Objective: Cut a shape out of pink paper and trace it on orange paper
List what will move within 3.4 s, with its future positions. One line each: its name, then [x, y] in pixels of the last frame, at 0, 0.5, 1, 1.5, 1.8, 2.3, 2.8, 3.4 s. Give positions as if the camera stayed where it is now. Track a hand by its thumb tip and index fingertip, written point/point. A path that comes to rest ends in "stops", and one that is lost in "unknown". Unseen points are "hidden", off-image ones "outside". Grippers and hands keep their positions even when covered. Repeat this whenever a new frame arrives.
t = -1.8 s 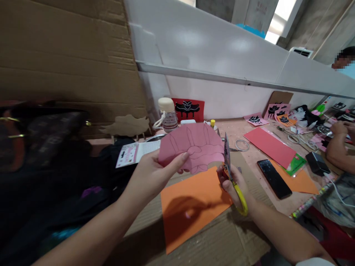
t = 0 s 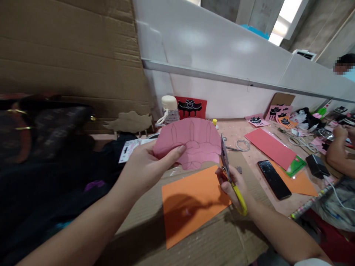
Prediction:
pink paper with drawn outline: [189, 143] [187, 142] [185, 140] [184, 141] [183, 141] [183, 140] [182, 140] [182, 137]
left hand: [186, 147]/[182, 153] [184, 146]/[181, 150] [182, 144]/[180, 149] [180, 143]/[180, 142] [179, 142]/[179, 143] [178, 142]/[179, 140] [176, 141]/[177, 139] [180, 142]/[178, 133]
right hand: [218, 184]/[216, 176] [217, 186]/[215, 177] [217, 187]/[214, 178] [215, 189]/[214, 179] [215, 189]/[214, 180] [213, 190]/[213, 181] [212, 192]/[213, 182] [215, 188]/[211, 184]

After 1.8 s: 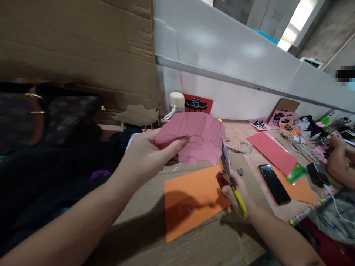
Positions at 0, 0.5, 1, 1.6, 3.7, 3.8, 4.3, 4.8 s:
left hand: [189, 138]/[188, 139] [188, 138]/[188, 137] [186, 137]/[186, 135] [191, 139]/[188, 130] unknown
right hand: [219, 188]/[217, 179] [217, 188]/[216, 180] [216, 190]/[215, 181] [219, 187]/[214, 183] [220, 192]/[212, 184] stops

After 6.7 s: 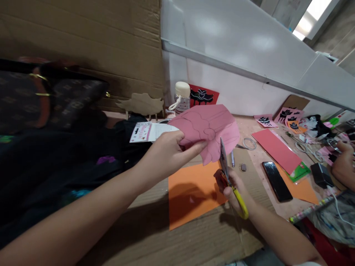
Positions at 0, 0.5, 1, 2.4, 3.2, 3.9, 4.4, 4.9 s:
left hand: [206, 143]/[184, 156] [207, 143]/[187, 157] [207, 143]/[187, 156] [205, 142]/[189, 154] [204, 143]/[184, 154] [206, 147]/[188, 158] [208, 148]/[179, 161] [209, 149]/[178, 162]

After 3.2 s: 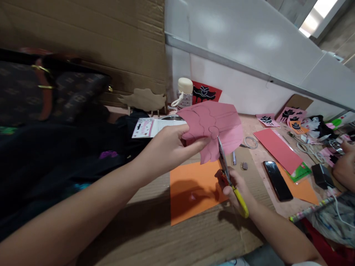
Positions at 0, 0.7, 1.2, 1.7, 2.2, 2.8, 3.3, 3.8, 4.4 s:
pink paper with drawn outline: [212, 129] [213, 133] [210, 133] [209, 133] stops
left hand: [208, 140]/[188, 151] [210, 144]/[192, 155] [212, 145]/[183, 157] [213, 146]/[182, 159] [217, 147]/[203, 160] [214, 147]/[203, 160] [213, 147]/[206, 156] [211, 146]/[206, 155] [210, 146]/[202, 157]
right hand: [220, 194]/[215, 179] [223, 191]/[215, 177] [224, 187]/[216, 177] [227, 188]/[217, 177] unknown

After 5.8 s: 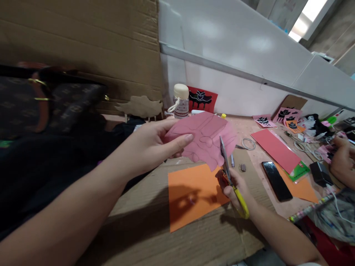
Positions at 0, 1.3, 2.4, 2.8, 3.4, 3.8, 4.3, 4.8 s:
pink paper with drawn outline: [204, 138] [202, 139] [201, 156] [191, 161] [189, 161] [199, 160] [202, 161] [202, 161]
scissors with yellow and red handles: [229, 177] [228, 177] [229, 179] [224, 180] [223, 181] [229, 183] stops
left hand: [193, 136]/[187, 141] [192, 137]/[183, 147] [202, 150]/[197, 156] [195, 153]/[195, 157] [197, 157]/[193, 161] [200, 157]/[189, 165] [203, 157]/[185, 165] [202, 157]/[186, 165]
right hand: [221, 191]/[217, 180] [220, 192]/[215, 181] [221, 192]/[215, 180] [216, 195]/[215, 187] [217, 198]/[215, 188] [221, 194]/[214, 184] [223, 191]/[213, 182] [223, 191]/[216, 185]

